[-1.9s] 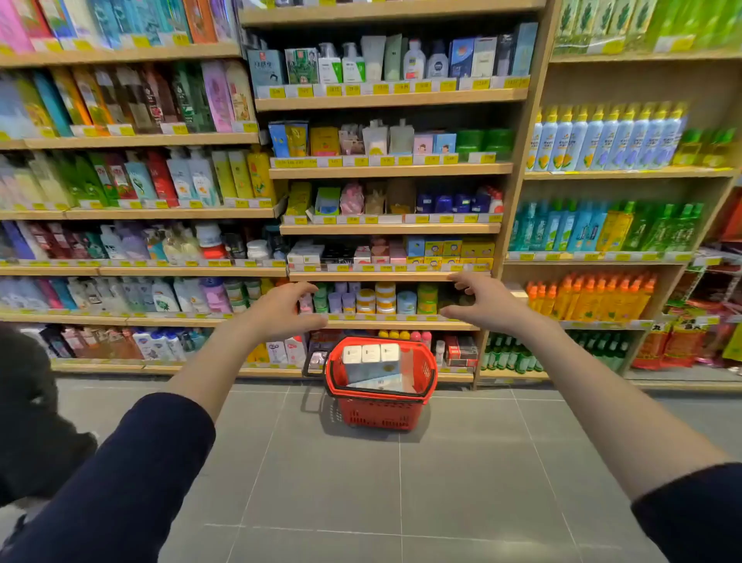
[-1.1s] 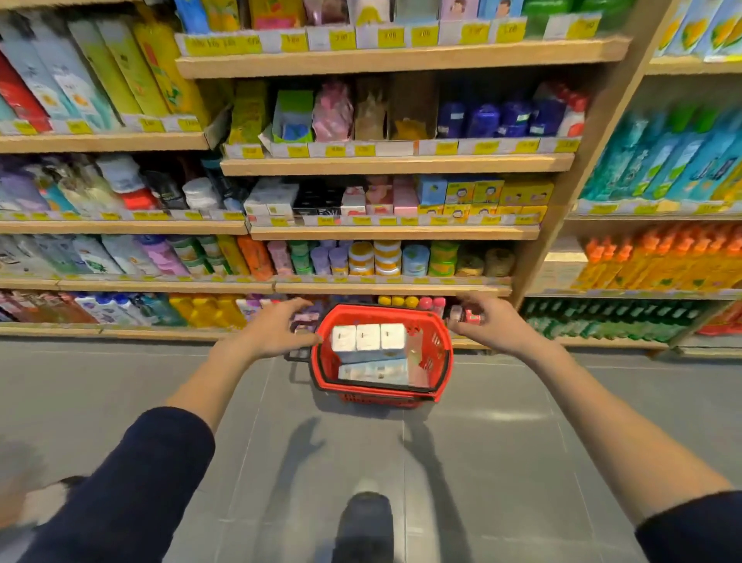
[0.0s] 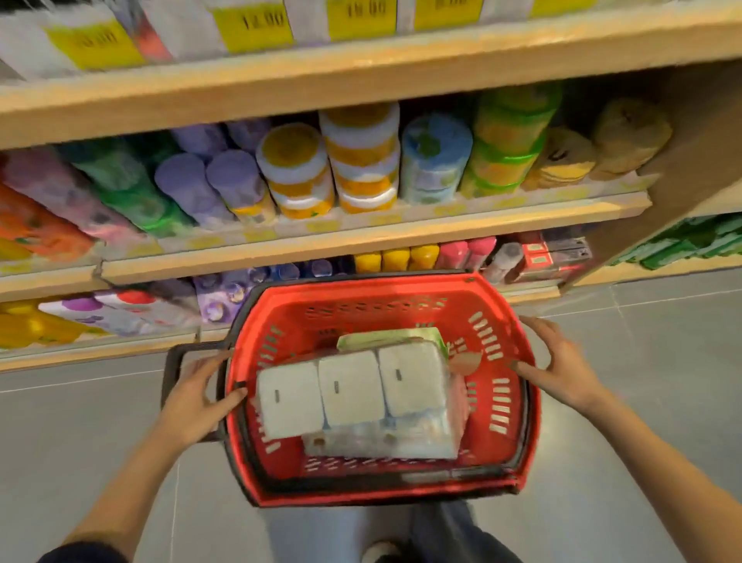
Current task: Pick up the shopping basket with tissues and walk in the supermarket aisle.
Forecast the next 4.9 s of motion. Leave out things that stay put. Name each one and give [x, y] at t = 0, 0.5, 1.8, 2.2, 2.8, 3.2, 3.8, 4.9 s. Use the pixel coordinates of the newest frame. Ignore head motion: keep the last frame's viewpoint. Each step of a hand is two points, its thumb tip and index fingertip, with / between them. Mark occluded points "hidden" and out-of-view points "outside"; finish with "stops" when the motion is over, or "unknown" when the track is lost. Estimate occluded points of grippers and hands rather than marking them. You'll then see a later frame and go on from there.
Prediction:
red shopping basket: [380, 390] [381, 398] outside hidden hidden hidden hidden hidden
right hand: [512, 369]/[516, 323] [493, 378]/[505, 326] unknown

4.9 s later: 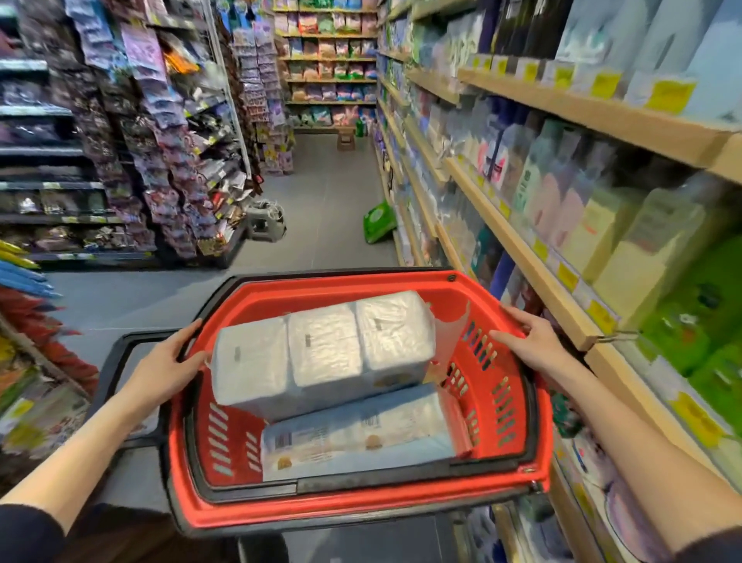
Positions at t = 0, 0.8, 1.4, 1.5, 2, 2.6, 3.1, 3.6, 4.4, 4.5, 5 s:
red shopping basket: [359, 400] [317, 229] [321, 185] [319, 180] [300, 158] [319, 145] [332, 136] [347, 148] [369, 202] stops
light blue tissue six-pack: [325, 353] [301, 217] [307, 183] [306, 178] [297, 160] [322, 150] [339, 144] [354, 158] [367, 211] stops
light blue tissue six-pack: [357, 435] [317, 262] [321, 214] [319, 208] [299, 183] [317, 166] [328, 155] [341, 167] [357, 218] stops
left hand: [212, 350]/[201, 319] [238, 204]/[233, 191] [260, 173]/[254, 163] [261, 169]/[254, 161] [261, 149]/[261, 142] [298, 141]/[299, 136] [330, 135]/[336, 132] [355, 153]/[363, 151] [372, 205]/[381, 204] [373, 209]/[381, 208] [372, 211]/[380, 208]
right hand: [489, 334]/[498, 306] [395, 215]/[406, 201] [375, 176]/[383, 168] [370, 173]/[378, 164] [347, 165]/[359, 161] [357, 157]/[371, 156] [361, 160]/[373, 158] [363, 174]/[374, 178] [374, 229]/[383, 234] stops

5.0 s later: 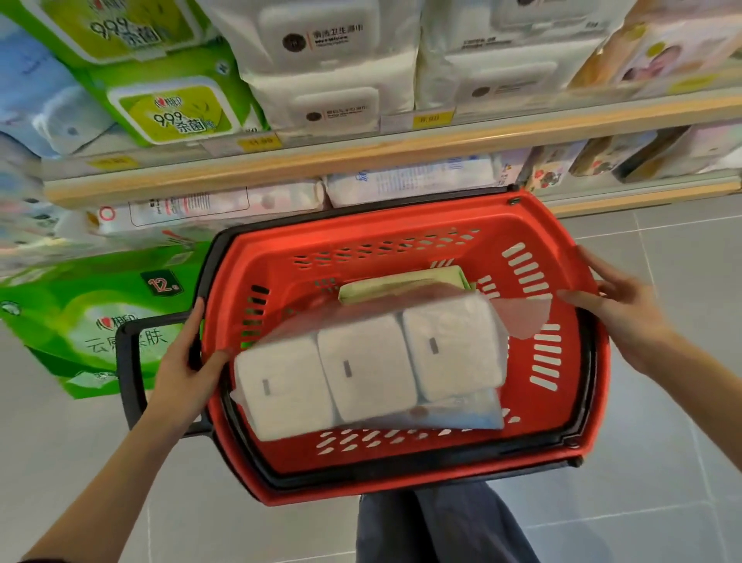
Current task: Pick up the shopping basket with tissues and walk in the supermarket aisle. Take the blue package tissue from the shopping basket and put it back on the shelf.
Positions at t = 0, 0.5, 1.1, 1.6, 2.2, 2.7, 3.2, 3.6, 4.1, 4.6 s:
red shopping basket: [401, 346] [425, 393] [425, 393] [425, 393] [425, 393] [425, 393] hidden hidden hidden hidden
light blue tissue six-pack: [369, 367] [374, 384] [374, 362] [334, 291] [156, 326] hidden hidden hidden hidden hidden
light blue tissue six-pack: [435, 416] [412, 433] [412, 433] [412, 433] [412, 433] [412, 433] hidden hidden hidden hidden
left hand: [229, 347]/[200, 295] [223, 358]/[215, 303] [377, 420]/[382, 307] [350, 340]/[298, 180] unknown
right hand: [555, 290]/[574, 245] [560, 336]/[579, 296] [477, 370]/[475, 341] [422, 341]/[460, 285] [419, 370]/[553, 111] unknown

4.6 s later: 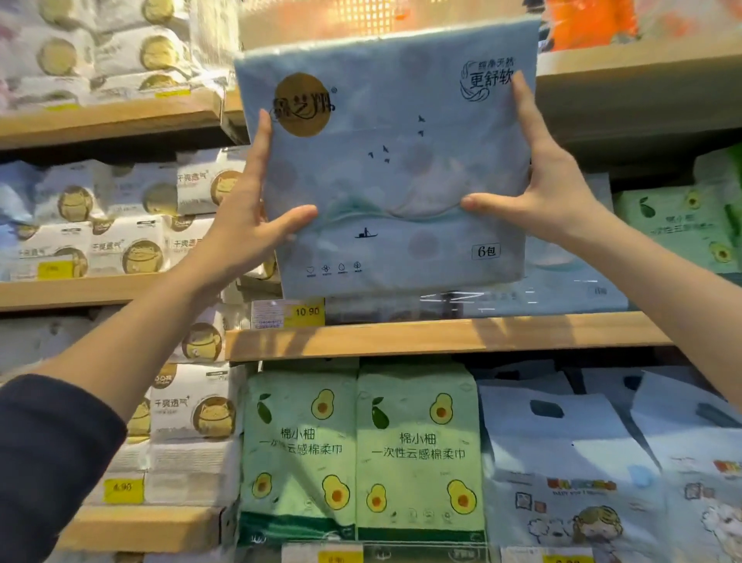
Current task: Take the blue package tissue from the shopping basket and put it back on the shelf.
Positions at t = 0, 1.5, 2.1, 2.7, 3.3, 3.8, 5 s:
light blue tissue six-pack: [392, 165] [378, 231] [377, 229] [380, 235] [380, 234] [372, 231] [363, 235]
left hand: [321, 203]/[268, 109] [318, 252]/[291, 190] [316, 258]/[289, 190] [317, 258]/[293, 202] [324, 264]/[298, 207] [322, 261]/[288, 192] [317, 270]/[290, 212]
right hand: [460, 197]/[518, 73] [426, 248]/[452, 177] [427, 250]/[453, 173] [428, 253]/[454, 189] [429, 251]/[451, 187] [432, 255]/[450, 179] [425, 278]/[437, 204]

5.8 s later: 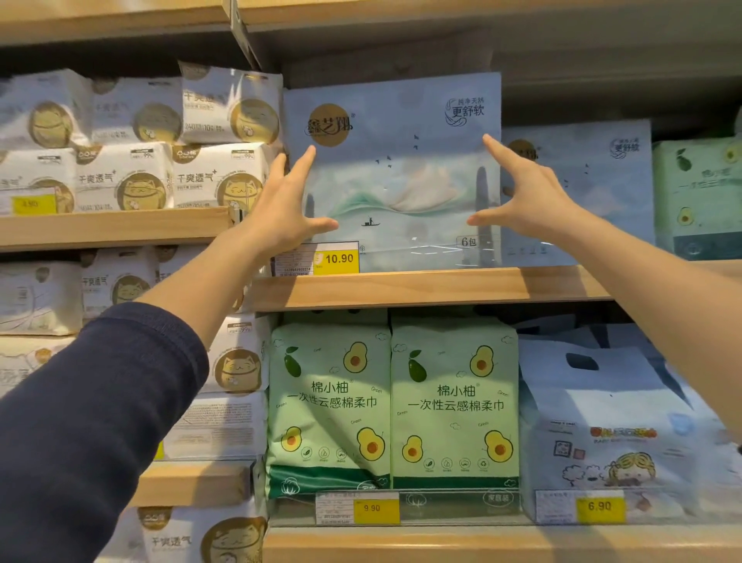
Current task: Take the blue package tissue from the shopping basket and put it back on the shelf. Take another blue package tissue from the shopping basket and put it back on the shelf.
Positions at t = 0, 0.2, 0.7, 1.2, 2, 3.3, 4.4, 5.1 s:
left hand: [339, 220]/[308, 141] [341, 218]/[309, 141] [367, 241]/[319, 150] [582, 518]/[458, 346] unknown
right hand: [466, 217]/[487, 131] [471, 214]/[493, 130] [550, 226]/[568, 133] outside unknown

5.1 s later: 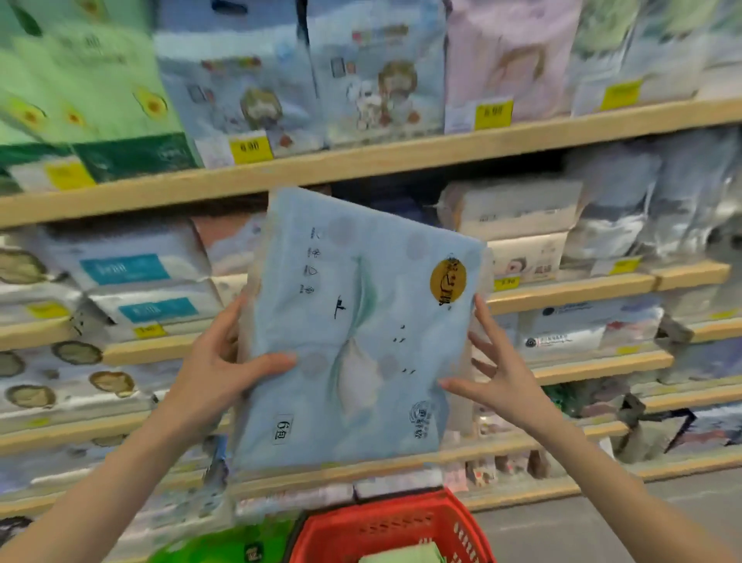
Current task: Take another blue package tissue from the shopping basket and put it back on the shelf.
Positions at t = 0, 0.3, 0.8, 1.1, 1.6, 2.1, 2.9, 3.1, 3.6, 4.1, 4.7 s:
light blue tissue six-pack: [357, 334] hidden hidden hidden hidden hidden outside outside outside outside outside
left hand: [293, 375]/[272, 289] [192, 200]/[169, 114] outside outside unknown
right hand: [440, 382]/[474, 291] [430, 221]/[486, 91] outside outside outside outside outside outside outside outside outside

